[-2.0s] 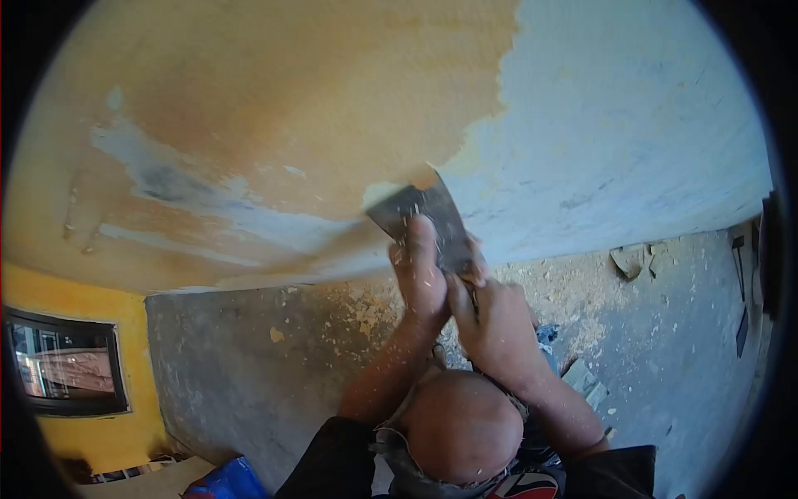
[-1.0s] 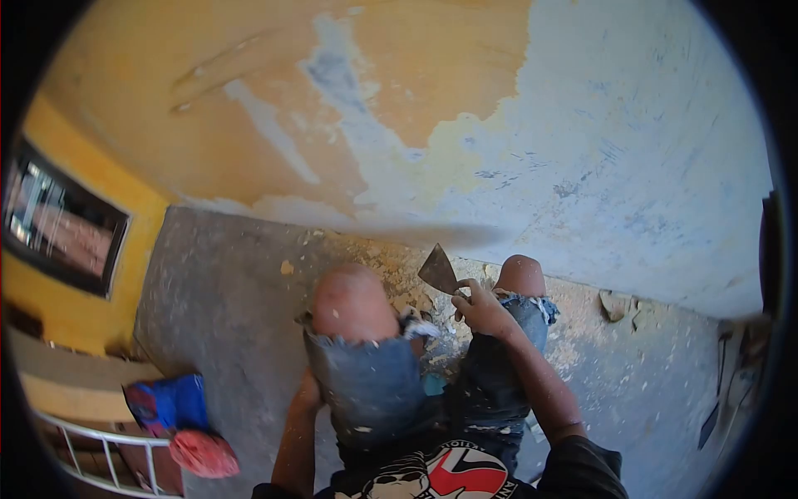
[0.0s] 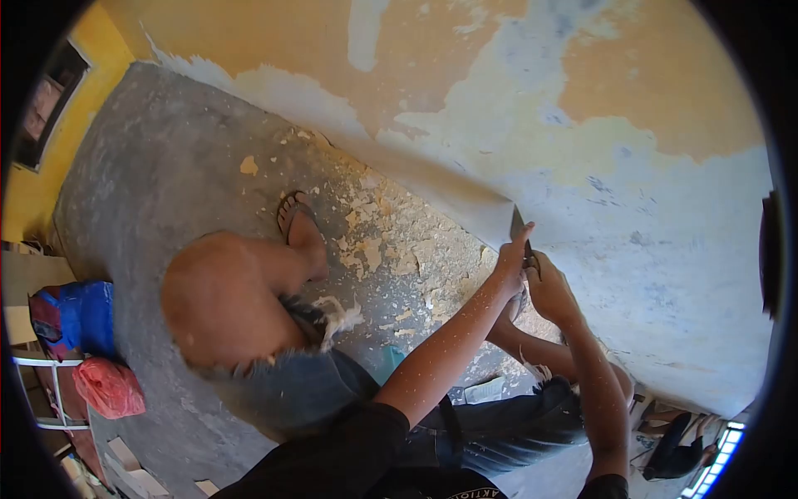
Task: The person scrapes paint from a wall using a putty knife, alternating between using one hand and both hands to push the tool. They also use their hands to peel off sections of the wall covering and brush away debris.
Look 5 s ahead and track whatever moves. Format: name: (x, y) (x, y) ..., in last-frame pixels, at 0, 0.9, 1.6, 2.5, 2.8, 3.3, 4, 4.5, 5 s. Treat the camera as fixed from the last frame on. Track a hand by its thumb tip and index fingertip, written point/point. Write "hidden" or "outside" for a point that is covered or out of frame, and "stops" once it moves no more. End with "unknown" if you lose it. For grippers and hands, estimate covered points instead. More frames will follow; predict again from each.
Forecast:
metal putty knife: (521, 235) (441, 206) (402, 189) (447, 180) (447, 180) (432, 174) (443, 185) (435, 183) (440, 179)
left hand: (529, 224)/(532, 242) (448, 206)/(449, 218) (400, 186)/(396, 184) (443, 190)/(456, 188) (449, 188)/(465, 188) (437, 163)/(457, 175) (445, 178)/(464, 196) (428, 179)/(440, 199) (439, 171)/(459, 188)
right hand: (533, 266)/(530, 258) (440, 237)/(443, 222) (386, 225)/(389, 219) (452, 191)/(453, 178) (451, 188)/(450, 179) (440, 186)/(434, 173) (437, 204)/(436, 185) stops

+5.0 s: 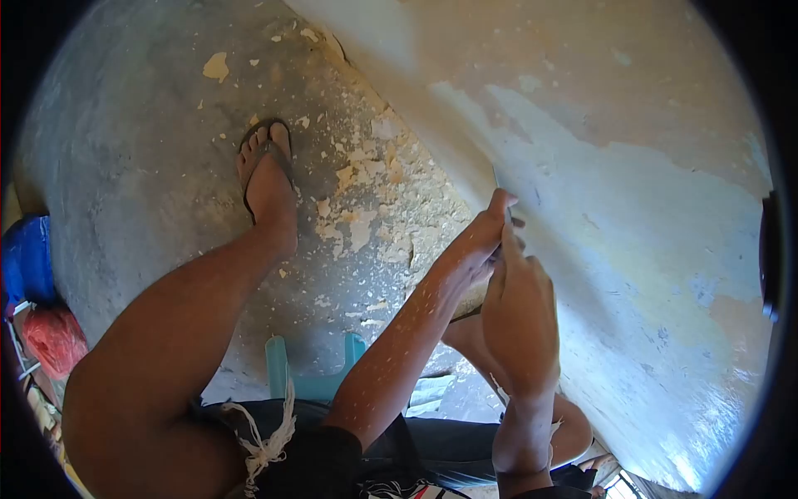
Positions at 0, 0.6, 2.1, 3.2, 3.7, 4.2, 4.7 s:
metal putty knife: (505, 205) (504, 212) (508, 214) (511, 225) (508, 226) (509, 235) (505, 230)
left hand: (502, 181)/(513, 210) (500, 188)/(514, 211) (508, 197)/(517, 227) (514, 208)/(523, 240) (515, 212)/(518, 244) (516, 218)/(517, 244) (507, 218)/(515, 244)
right hand: (499, 269)/(506, 224) (505, 271)/(505, 240) (510, 278)/(519, 237) (509, 279)/(513, 249) (512, 270)/(511, 251) (500, 286)/(514, 252) (511, 277)/(511, 254)

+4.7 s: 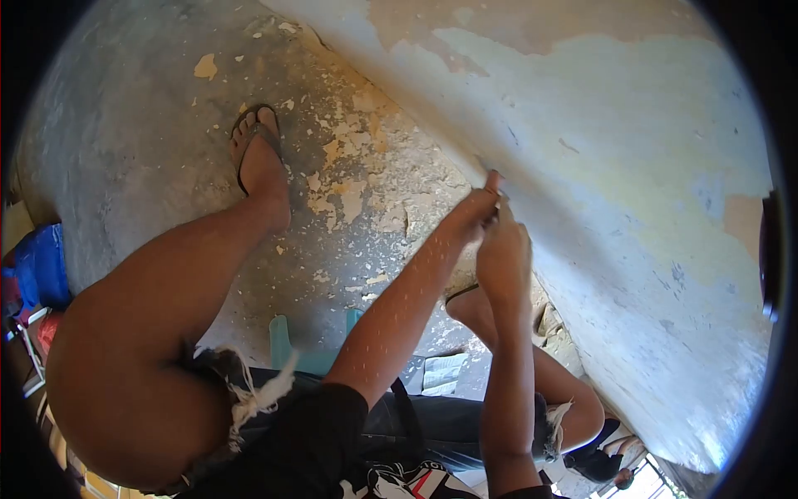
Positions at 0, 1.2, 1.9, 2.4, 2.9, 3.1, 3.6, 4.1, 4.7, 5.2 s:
metal putty knife: (493, 183) (520, 193) (502, 190) (534, 187) (527, 189) (533, 188) (529, 192) (532, 179) (510, 171) (511, 162)
left hand: (497, 174)/(509, 202) (522, 196)/(524, 210) (522, 203)/(524, 219) (539, 211)/(530, 212) (536, 208)/(528, 216) (543, 205)/(533, 219) (536, 214)/(529, 225) (542, 203)/(535, 216) (527, 193)/(523, 200) (513, 178)/(506, 180)
right hand: (499, 225)/(499, 203) (512, 234)/(512, 219) (515, 240)/(514, 218) (539, 254)/(545, 230) (528, 264)/(542, 227) (532, 260)/(541, 233) (546, 274)/(541, 243) (549, 243)/(543, 221) (524, 230)/(519, 212) (520, 225)/(515, 210)

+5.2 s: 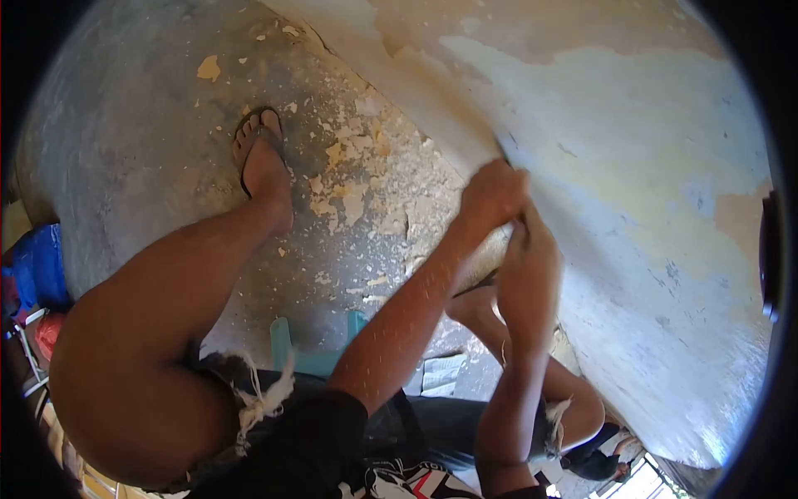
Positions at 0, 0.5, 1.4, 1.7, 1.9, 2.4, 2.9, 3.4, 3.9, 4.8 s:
metal putty knife: (511, 166) (495, 160) (488, 170) (524, 206) (538, 209) (560, 222) (553, 212) (598, 244) (603, 247) (581, 247)
left hand: (512, 181)/(506, 183) (505, 180)/(496, 176) (489, 178)/(485, 186) (529, 223)/(515, 222) (543, 221)/(529, 230) (566, 235)/(549, 237) (559, 222)/(544, 230) (599, 257)/(585, 255) (607, 255)/(588, 256) (581, 253)/(565, 248)
right hand: (521, 227)/(515, 212) (504, 217)/(508, 195) (505, 214)/(498, 207) (534, 271)/(535, 245) (556, 264)/(550, 252) (570, 293)/(566, 273) (576, 281)/(573, 258) (609, 323)/(607, 296) (619, 316)/(615, 295) (593, 321)/(591, 299)

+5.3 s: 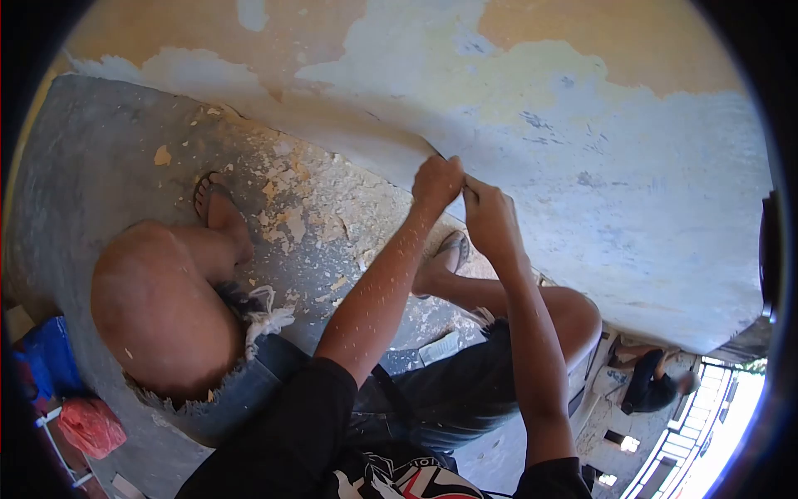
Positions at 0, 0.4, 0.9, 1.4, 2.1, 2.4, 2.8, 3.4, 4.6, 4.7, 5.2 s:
metal putty knife: (443, 158) (460, 154) (456, 127) (427, 133) (431, 131) (405, 139) (418, 140) (408, 161) (422, 129) (430, 119) (465, 128)
left hand: (452, 164)/(447, 177) (465, 163)/(456, 169) (475, 138)/(458, 145) (452, 141)/(436, 148) (449, 144)/(436, 153) (426, 152)/(411, 158) (429, 146)/(427, 162) (387, 147)/(398, 184) (430, 126)/(427, 130) (442, 116)/(439, 122) (475, 129)/(467, 129)
right hand: (476, 188)/(469, 181) (488, 185)/(480, 180) (493, 152)/(485, 155) (465, 153)/(455, 154) (463, 161)/(453, 166) (424, 162)/(418, 159) (434, 172)/(434, 160) (426, 198)/(425, 189) (425, 156)/(416, 161) (433, 148)/(421, 154) (466, 157)/(452, 162)

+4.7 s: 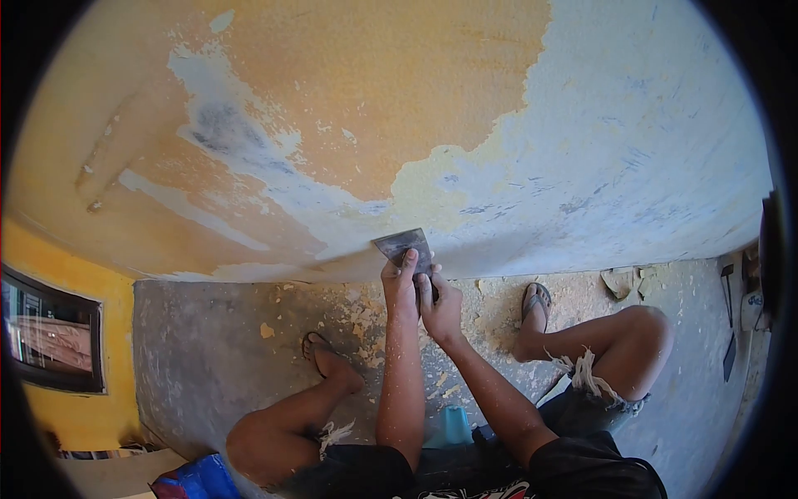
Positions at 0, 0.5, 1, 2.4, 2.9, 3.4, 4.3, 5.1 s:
metal putty knife: (409, 253) (435, 245) (433, 262) (456, 244) (436, 207) (432, 220) (451, 218) (471, 200)
left hand: (413, 248)/(418, 249) (440, 244)/(440, 241) (437, 259)/(438, 258) (456, 235)/(461, 236) (437, 203)/(447, 206) (436, 215)/(444, 212) (445, 213)/(464, 217) (466, 192)/(477, 193)
right hand: (422, 275)/(421, 281) (448, 269)/(444, 277) (442, 286)/(439, 290) (466, 265)/(467, 269) (463, 243)/(471, 261) (457, 262)/(466, 275) (475, 260)/(485, 278) (510, 260)/(504, 263)

